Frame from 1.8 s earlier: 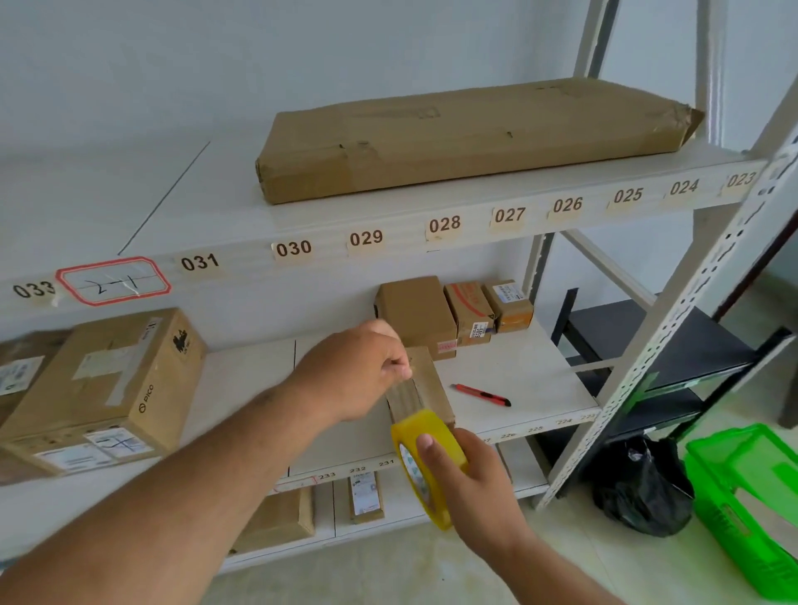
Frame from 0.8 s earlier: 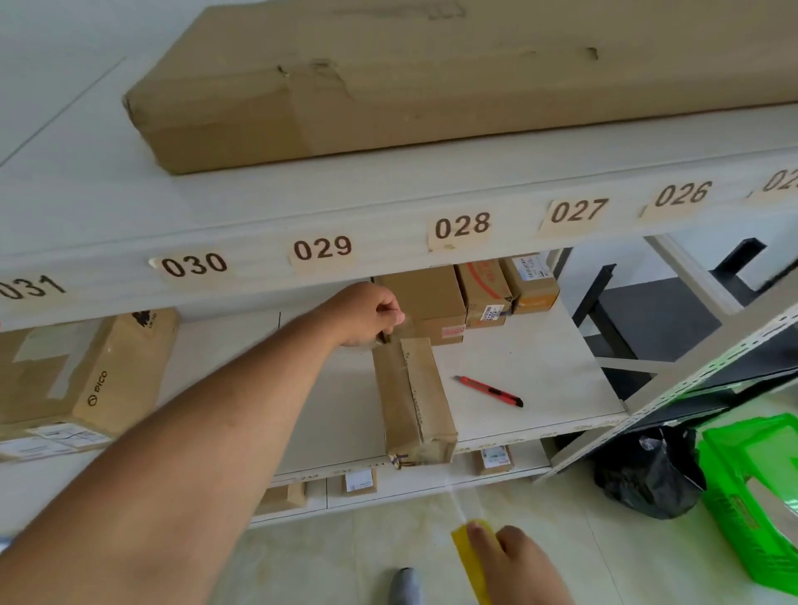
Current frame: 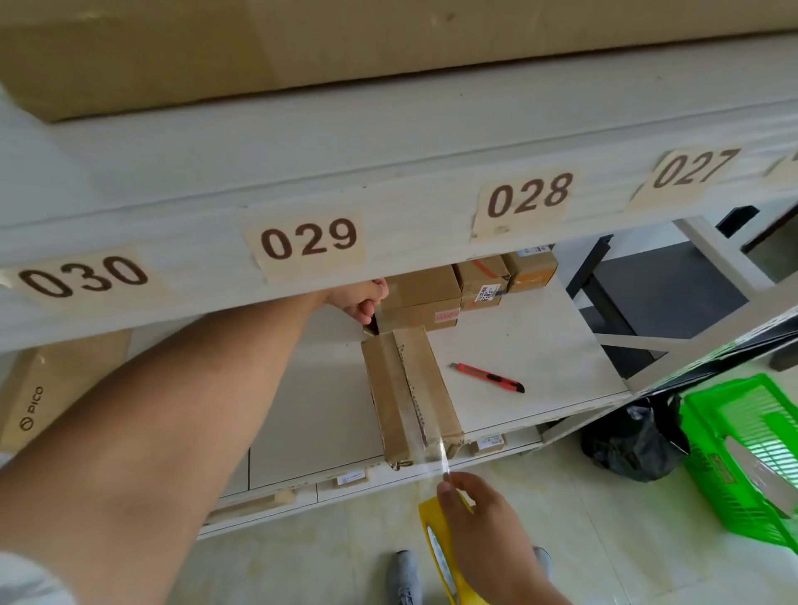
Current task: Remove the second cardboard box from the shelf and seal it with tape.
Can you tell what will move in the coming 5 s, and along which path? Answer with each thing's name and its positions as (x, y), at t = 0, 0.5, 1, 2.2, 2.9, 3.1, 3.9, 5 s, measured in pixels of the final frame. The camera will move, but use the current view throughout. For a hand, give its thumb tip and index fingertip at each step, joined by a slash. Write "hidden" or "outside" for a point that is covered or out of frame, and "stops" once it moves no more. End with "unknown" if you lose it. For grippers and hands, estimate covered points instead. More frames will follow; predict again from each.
yellow tape roll: (445, 555) (448, 549) (444, 552) (442, 531) (438, 510) (436, 513) (445, 511) (445, 488)
narrow cardboard box with center seam: (411, 395) (411, 395) (411, 395) (411, 395) (411, 395) (411, 395) (410, 395) (409, 374)
left hand: (380, 294)/(381, 296) (379, 294)/(384, 300) (383, 302)/(388, 310) (384, 329)/(389, 334) (414, 355)/(397, 323) (421, 376)/(419, 344) (429, 475)/(423, 403) (368, 418)/(428, 378)
right hand: (444, 475)/(439, 479) (443, 459)/(440, 458) (442, 467)/(441, 466) (433, 442)/(434, 459) (431, 440)/(434, 446) (432, 444)/(439, 445) (433, 468)/(448, 469) (434, 460)/(438, 451)

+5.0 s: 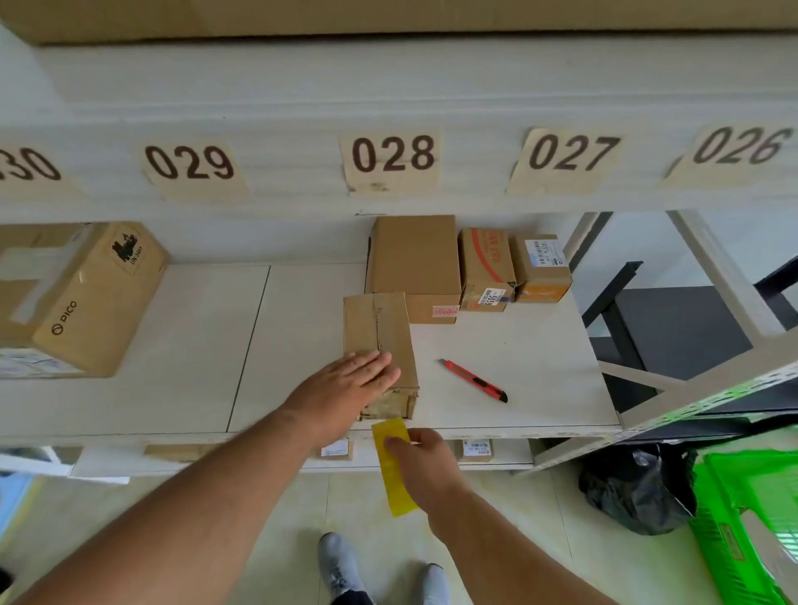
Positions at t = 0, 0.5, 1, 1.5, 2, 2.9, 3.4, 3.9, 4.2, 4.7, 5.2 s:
yellow tape roll: (394, 468) (390, 456) (384, 457) (379, 464) (376, 466) (376, 476) (371, 472) (373, 475) (375, 474) (370, 478) (363, 479)
red utility knife: (475, 380) (475, 380) (475, 380) (463, 379) (399, 391) (394, 383) (399, 391) (408, 407) (404, 419) (396, 420) (437, 431)
left hand: (337, 387)/(399, 359) (347, 423)/(338, 411) (394, 421)/(388, 411) (387, 415)/(379, 413) (385, 429)/(382, 416) (388, 420)/(373, 405) (389, 416)/(384, 418) (377, 411)/(380, 416) (377, 414)/(374, 415) (373, 415)/(375, 419) (370, 416)/(370, 416)
right hand: (388, 438)/(398, 434) (385, 428)/(399, 422) (412, 436)/(406, 445) (487, 393)/(486, 390) (397, 407)/(421, 427) (395, 405)/(406, 423) (391, 403)/(418, 424) (420, 411)/(418, 413) (423, 420)/(427, 422) (421, 436)/(427, 434) (451, 432)/(454, 435)

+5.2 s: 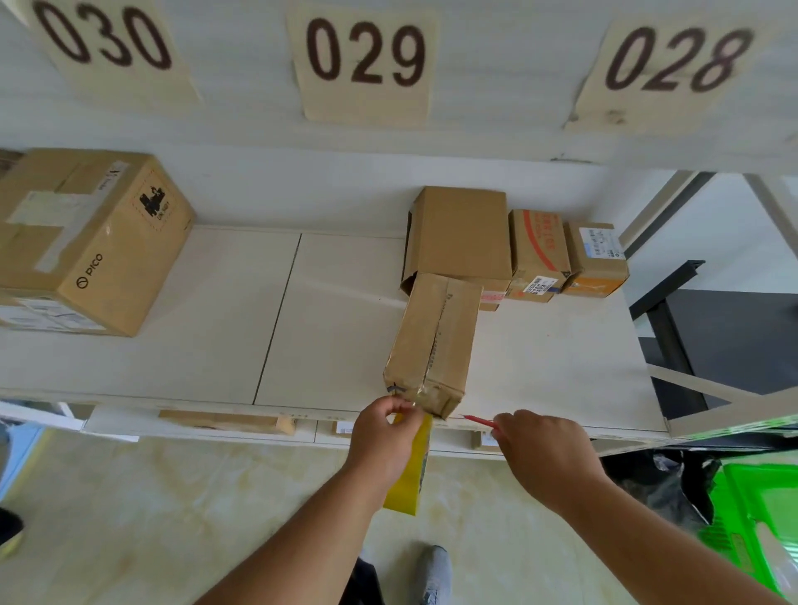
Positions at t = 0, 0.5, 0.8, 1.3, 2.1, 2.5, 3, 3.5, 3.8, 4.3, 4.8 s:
yellow tape roll: (410, 468) (412, 465) (411, 466) (395, 489) (396, 455) (433, 425) (518, 459) (574, 528) (546, 544) (419, 595) (353, 604)
narrow cardboard box with center seam: (434, 344) (434, 344) (436, 337) (439, 337) (438, 336) (448, 318) stops
red utility knife: (486, 423) (504, 384) (525, 396) stops
left hand: (419, 402)/(418, 402) (421, 401)/(421, 405) (420, 402)/(423, 405) (405, 423)/(409, 426) (388, 392)/(398, 391) (426, 357)/(429, 349) (496, 352)/(499, 354) (524, 367)/(527, 360) (495, 370)/(474, 321) (383, 419)/(401, 371) (353, 420)/(367, 359)
right hand: (501, 426)/(503, 428) (519, 387)/(518, 361) (419, 390)/(436, 333) (418, 382)/(434, 352) (432, 395)/(432, 344) (420, 402)/(439, 387) (504, 414)/(494, 318) (566, 436)/(534, 382) (536, 449)/(505, 400) (408, 470)/(390, 413) (325, 481)/(312, 426)

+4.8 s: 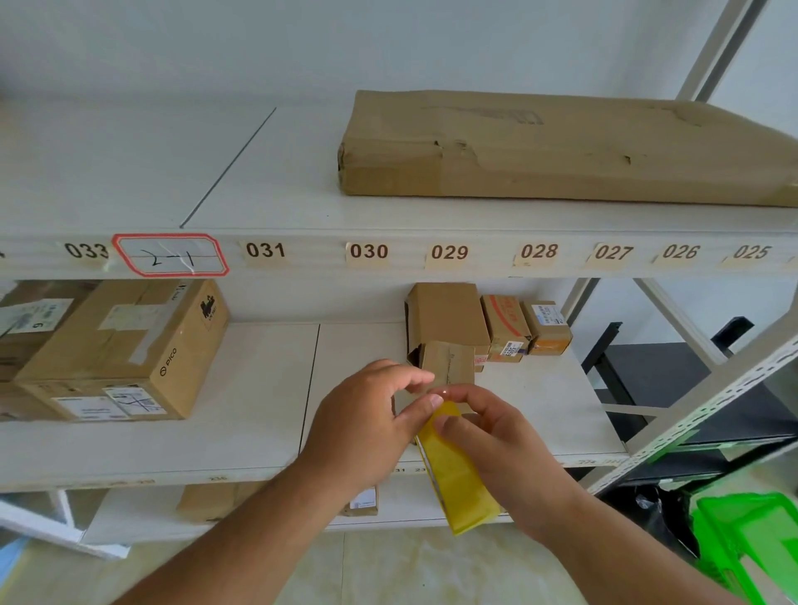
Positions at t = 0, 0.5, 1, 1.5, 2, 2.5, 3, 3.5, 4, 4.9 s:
yellow tape roll: (456, 469) (449, 458) (439, 446) (403, 437) (273, 402) (276, 413) stops
narrow cardboard box with center seam: (446, 371) (446, 371) (446, 371) (446, 371) (446, 371) (446, 371) (447, 384) (450, 395) (447, 399) (449, 392)
left hand: (439, 393)/(437, 370) (429, 386)/(436, 395) (429, 381)/(432, 381) (404, 388)/(415, 426) (302, 411)/(285, 420) (423, 416)/(418, 396) (432, 416)/(446, 415) (417, 390)/(395, 380) (422, 392)/(409, 403) (417, 391)/(410, 408)
right hand: (437, 414)/(424, 395) (434, 421)/(442, 375) (438, 431)/(441, 379) (399, 451)/(410, 388) (445, 463)/(452, 424) (460, 415)/(472, 381) (471, 428)/(458, 392) (451, 411)/(446, 417) (440, 380)/(458, 354) (438, 400)/(444, 376)

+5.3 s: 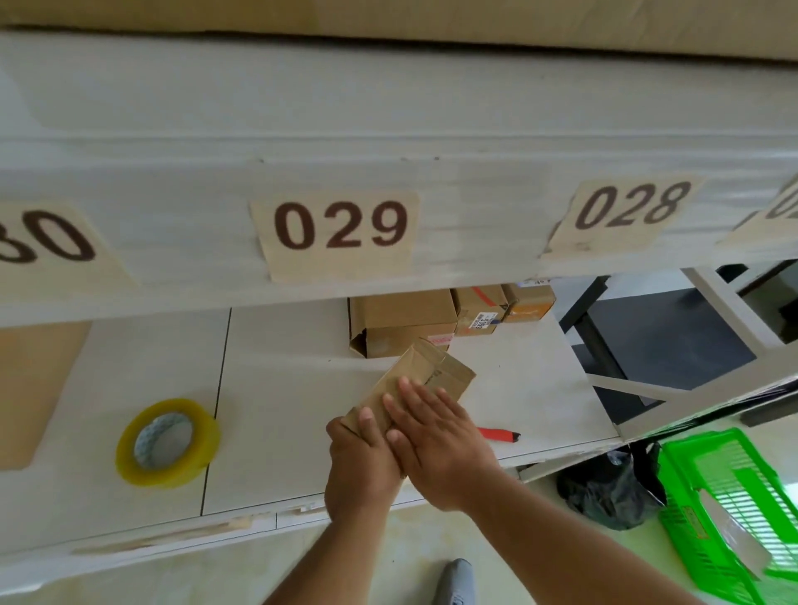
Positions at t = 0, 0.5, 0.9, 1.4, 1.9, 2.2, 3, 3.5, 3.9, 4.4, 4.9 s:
narrow cardboard box with center seam: (409, 399) (403, 405) (400, 409) (406, 402) (408, 402) (403, 407) (414, 429) (442, 439) (656, 548) outside outside
left hand: (363, 407)/(356, 427) (363, 407)/(357, 426) (362, 408)/(353, 425) (361, 407)/(355, 427) (361, 407)/(354, 426) (367, 405)/(358, 424) (375, 430)/(365, 448) (421, 459)/(420, 441) (633, 549)/(613, 512) outside outside
right hand: (393, 425)/(389, 386) (394, 371)/(437, 335) (406, 344)/(434, 361) (372, 412)/(411, 364) (398, 418)/(398, 373) (400, 359)/(447, 333) (410, 463)/(411, 447) (473, 480)/(467, 438) outside/(708, 585) outside outside

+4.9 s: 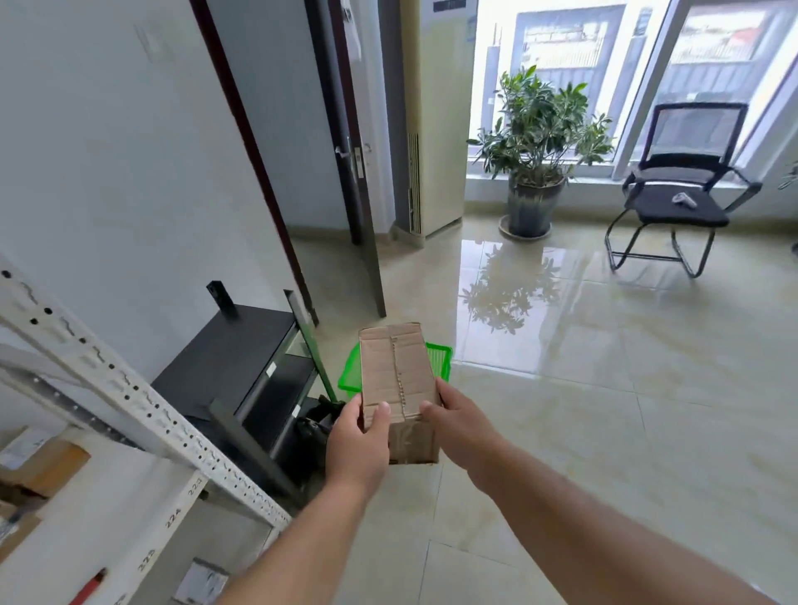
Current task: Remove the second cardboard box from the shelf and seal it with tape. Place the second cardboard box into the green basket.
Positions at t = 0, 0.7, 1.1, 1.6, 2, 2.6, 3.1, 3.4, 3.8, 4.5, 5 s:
narrow cardboard box with center seam: (398, 392) (440, 345) (468, 333) (470, 319) (451, 311) (413, 308) (397, 323) (386, 329) (395, 341) (395, 341) hidden
left hand: (386, 400)/(377, 393) (430, 318)/(427, 316) (489, 294)/(481, 294) (502, 267)/(490, 273) (472, 255)/(460, 265) (437, 247)/(433, 249) (419, 259)/(410, 268) (404, 268)/(389, 279) (400, 268)/(387, 278) (392, 260)/(372, 274) (387, 330)/(358, 352)
right hand: (428, 409)/(409, 384) (464, 326)/(448, 308) (518, 295)/(500, 282) (528, 260)/(509, 253) (494, 248)/(478, 244) (450, 235)/(435, 238) (427, 246)/(415, 250) (411, 249)/(401, 248) (412, 240)/(403, 242) (394, 248)/(393, 248) (381, 297)/(362, 304)

